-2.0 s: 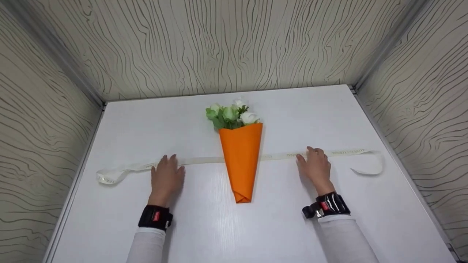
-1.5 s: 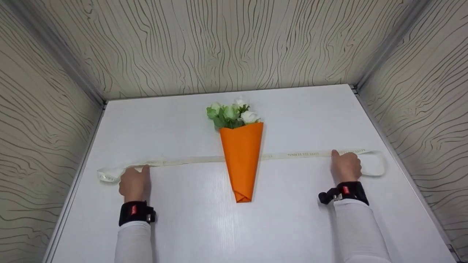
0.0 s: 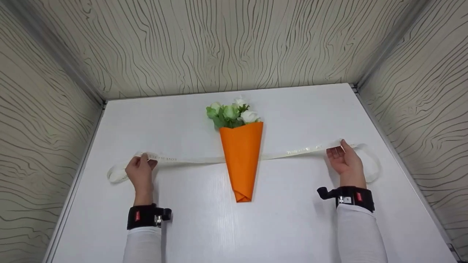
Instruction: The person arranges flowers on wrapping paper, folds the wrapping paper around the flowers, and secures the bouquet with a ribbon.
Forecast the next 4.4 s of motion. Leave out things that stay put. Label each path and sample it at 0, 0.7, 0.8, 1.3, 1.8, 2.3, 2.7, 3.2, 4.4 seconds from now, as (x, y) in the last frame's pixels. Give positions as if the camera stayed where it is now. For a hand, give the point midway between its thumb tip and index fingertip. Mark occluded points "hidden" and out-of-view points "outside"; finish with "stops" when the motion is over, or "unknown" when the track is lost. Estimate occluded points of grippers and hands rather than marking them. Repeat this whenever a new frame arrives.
cream printed ribbon: (242, 159) (242, 159) (242, 159) (242, 159) (242, 157) (242, 140) (242, 140) (242, 137) (245, 146)
left hand: (154, 161) (156, 143) (160, 138) (195, 117) (229, 124) (244, 132) (245, 135) (240, 141) (241, 145)
right hand: (346, 147) (356, 125) (353, 121) (312, 103) (266, 109) (241, 124) (244, 134) (255, 136) (254, 133)

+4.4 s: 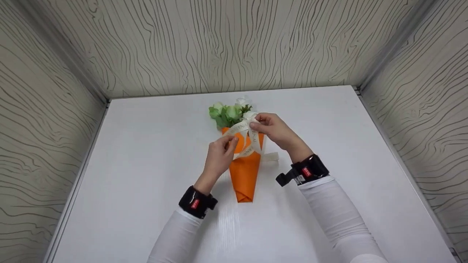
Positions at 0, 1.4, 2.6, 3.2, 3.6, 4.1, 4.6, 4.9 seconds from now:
cream printed ribbon: (247, 146) (246, 147) (244, 151) (246, 158) (246, 158) (250, 154) stops
left hand: (244, 145) (224, 130) (159, 149) (147, 169) (143, 172) (136, 176) (135, 177) (140, 170)
right hand: (257, 133) (281, 123) (322, 153) (329, 165) (337, 156) (352, 147) (351, 149) (349, 153)

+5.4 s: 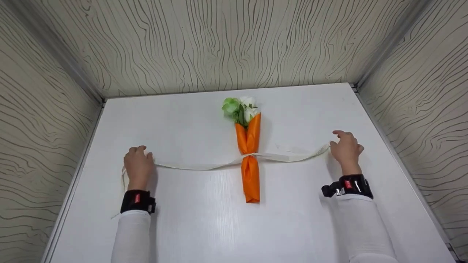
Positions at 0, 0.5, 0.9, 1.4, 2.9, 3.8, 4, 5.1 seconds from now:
left hand: (156, 157) (221, 172) (221, 174) (222, 185) (233, 160) (245, 154) (245, 156) (249, 163)
right hand: (337, 143) (281, 158) (277, 166) (277, 152) (283, 159) (289, 152) (307, 147) (322, 157)

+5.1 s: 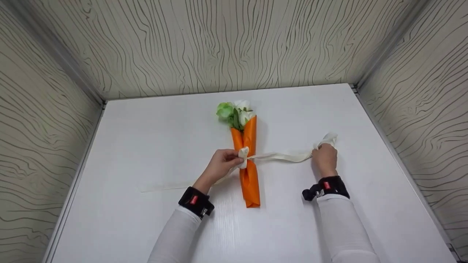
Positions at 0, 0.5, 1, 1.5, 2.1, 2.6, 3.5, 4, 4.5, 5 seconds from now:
left hand: (250, 165) (247, 159) (246, 158) (246, 158) (246, 155) (248, 150) (215, 140) (210, 151) (211, 145) (219, 155)
right hand: (322, 158) (327, 133) (285, 111) (243, 126) (244, 132) (249, 144) (264, 139) stops

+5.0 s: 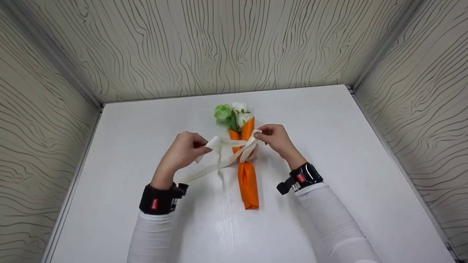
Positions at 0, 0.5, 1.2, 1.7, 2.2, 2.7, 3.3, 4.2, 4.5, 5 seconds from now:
cream printed ribbon: (245, 151) (245, 155) (246, 156) stops
left hand: (217, 156) (248, 178) (271, 192) (250, 153) (249, 150) (241, 149) (235, 148) stops
right hand: (260, 139) (259, 140) (258, 141) (255, 143) (253, 145) (272, 183) (294, 183) (285, 161) (270, 165) (269, 163)

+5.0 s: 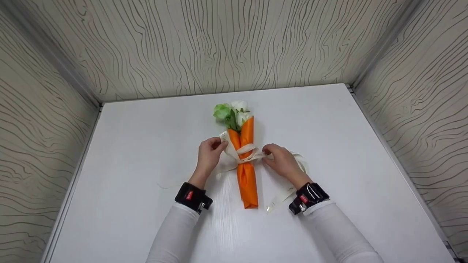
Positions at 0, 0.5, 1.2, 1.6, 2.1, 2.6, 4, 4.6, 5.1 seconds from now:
left hand: (233, 148) (231, 150) (230, 152) (230, 153) (232, 155) (243, 168) (247, 148) (244, 147) (243, 145)
right hand: (268, 162) (268, 162) (256, 155) (252, 157) (257, 157) (260, 154) (255, 153) (255, 153) (250, 200)

